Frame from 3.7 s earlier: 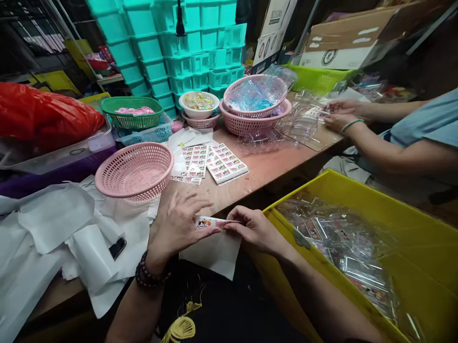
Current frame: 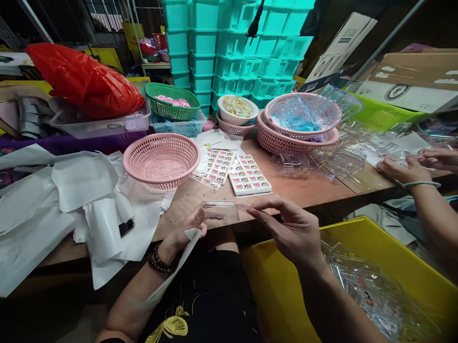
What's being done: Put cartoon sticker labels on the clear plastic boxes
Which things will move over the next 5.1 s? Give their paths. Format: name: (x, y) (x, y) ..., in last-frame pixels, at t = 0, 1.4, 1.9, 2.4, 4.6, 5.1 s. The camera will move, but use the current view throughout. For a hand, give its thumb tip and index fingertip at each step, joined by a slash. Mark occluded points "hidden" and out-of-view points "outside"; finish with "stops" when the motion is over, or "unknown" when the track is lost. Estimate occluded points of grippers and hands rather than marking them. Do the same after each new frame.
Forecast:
nearly empty white sticker backing sheet: hidden (183, 265) (191, 272) (227, 270) hidden hidden
small clear plastic box: hidden (212, 212) (228, 217) (397, 300) hidden hidden
clear plastic clamshell box: hidden hidden hidden hidden (280, 162) (217, 201)
cartoon sticker label: (242, 207) (214, 217) (227, 223) hidden hidden hidden
right hand: (250, 208)/(253, 210) (213, 211)/(219, 214) (230, 218)/(233, 198) (371, 272)/(436, 290) (289, 162)/(299, 149) (228, 216)/(222, 212)

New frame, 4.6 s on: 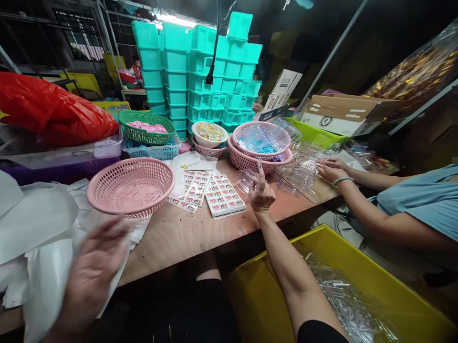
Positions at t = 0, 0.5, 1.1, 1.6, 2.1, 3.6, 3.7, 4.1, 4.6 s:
clear plastic clamshell box: (248, 181) (190, 226) (184, 220) (182, 221) (184, 220) (185, 226) stops
full cartoon sticker sheet: (224, 195) (224, 195) (224, 195) (224, 195) (224, 195) (196, 184) (200, 183) (221, 175) (198, 258)
right hand: (254, 181)/(261, 169) (201, 242)/(193, 239) (187, 229)/(195, 235) (186, 226)/(192, 232) (186, 227)/(195, 234) (204, 179)/(208, 178) unknown

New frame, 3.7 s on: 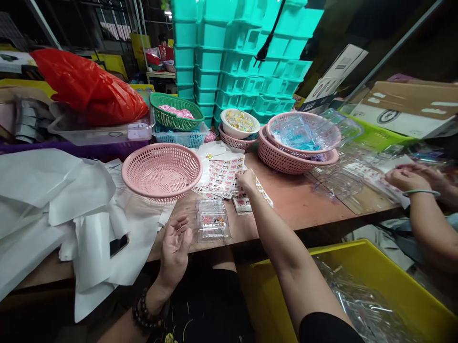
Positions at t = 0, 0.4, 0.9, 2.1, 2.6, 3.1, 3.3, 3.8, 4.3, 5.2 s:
full cartoon sticker sheet: (226, 176) (252, 170) (229, 256) (200, 324) (208, 305) (201, 312) (195, 312) (194, 242) (202, 251) (206, 245)
cartoon sticker label: hidden hidden hidden hidden hidden (209, 270) (208, 272) (235, 208) (209, 196) (210, 198)
left hand: (189, 228)/(184, 216) (179, 227)/(182, 222) (218, 240)/(222, 238) (224, 276)/(222, 279) (214, 267)/(210, 270) (207, 269)/(203, 275) (208, 270)/(200, 275) (193, 217)/(195, 217) (218, 234)/(207, 205) (219, 237)/(200, 204)

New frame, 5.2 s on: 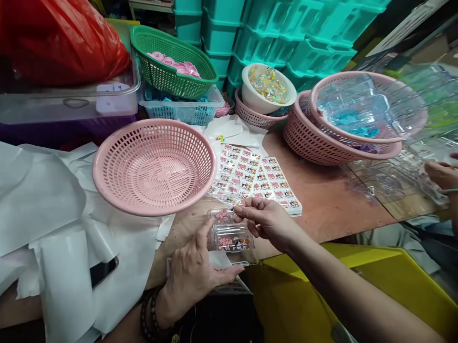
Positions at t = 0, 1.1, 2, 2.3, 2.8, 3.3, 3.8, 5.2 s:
clear plastic clamshell box: (231, 235) (229, 235) (231, 237) (230, 236) (230, 236) (231, 235) (239, 238) (244, 268)
full cartoon sticker sheet: (218, 272) (220, 273) (220, 277) (221, 278) (222, 282) (218, 275) (205, 316) outside
left hand: (236, 263)/(210, 217) (234, 263)/(207, 216) (231, 260)/(217, 215) (233, 260)/(217, 217) (230, 258)/(218, 217) (229, 257)/(209, 214) (208, 293)/(185, 299) outside
right hand: (231, 205)/(242, 211) (229, 209)/(242, 214) (228, 204)/(238, 219) (237, 204)/(242, 219) (237, 217)/(231, 207) (243, 244)/(240, 208) (225, 256)/(219, 235) outside

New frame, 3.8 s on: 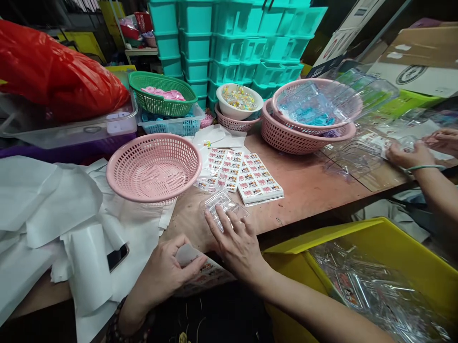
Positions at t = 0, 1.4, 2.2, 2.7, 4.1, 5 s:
clear plastic clamshell box: (223, 211) (223, 224) (223, 224) (223, 224) (216, 213) (215, 215)
full cartoon sticker sheet: (201, 272) (250, 317) (222, 303) (217, 308) (229, 251) (228, 248)
cartoon sticker label: hidden hidden (234, 266) (230, 257) (222, 212) (217, 216)
left hand: (202, 254)/(184, 262) (234, 299)/(232, 294) (232, 281)/(217, 289) (228, 276)/(219, 278) (215, 254)/(221, 252) (214, 250)/(219, 249)
right hand: (215, 229)/(208, 212) (237, 305)/(243, 305) (238, 300)/(214, 304) (246, 301)/(243, 271) (227, 203)/(238, 211) (219, 207)/(231, 212)

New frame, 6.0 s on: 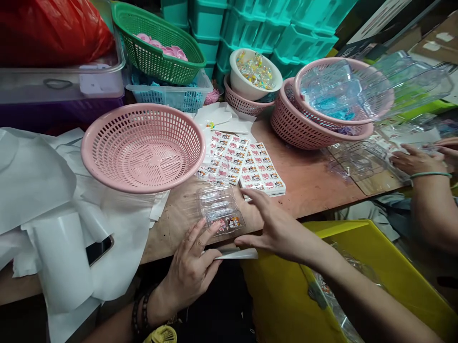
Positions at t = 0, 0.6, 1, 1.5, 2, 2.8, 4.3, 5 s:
clear plastic clamshell box: (221, 212) (392, 261) (411, 285) (398, 269) stops
full cartoon sticker sheet: (229, 254) (217, 280) (243, 304) (242, 309) (227, 289) (227, 282) (237, 327) (216, 325)
small clear plastic box: hidden (215, 176) (215, 176) (215, 176) (215, 176) (215, 176) (227, 218) (228, 240)
cartoon sticker label: hidden hidden hidden hidden hidden (237, 260) (259, 218) (242, 274)
left hand: (217, 254)/(223, 255) (208, 292)/(202, 275) (249, 291)/(230, 277) (244, 285)/(233, 277) (232, 276)/(231, 273) (231, 263)/(224, 269) (230, 250)/(213, 206) (222, 273)/(220, 235)
right hand: (236, 231)/(238, 192) (425, 290)/(421, 272) (457, 289)/(446, 295) (252, 285)/(250, 283) (247, 273)/(242, 260) (244, 260)/(243, 256) (248, 248)/(260, 207) (258, 273)/(254, 263)

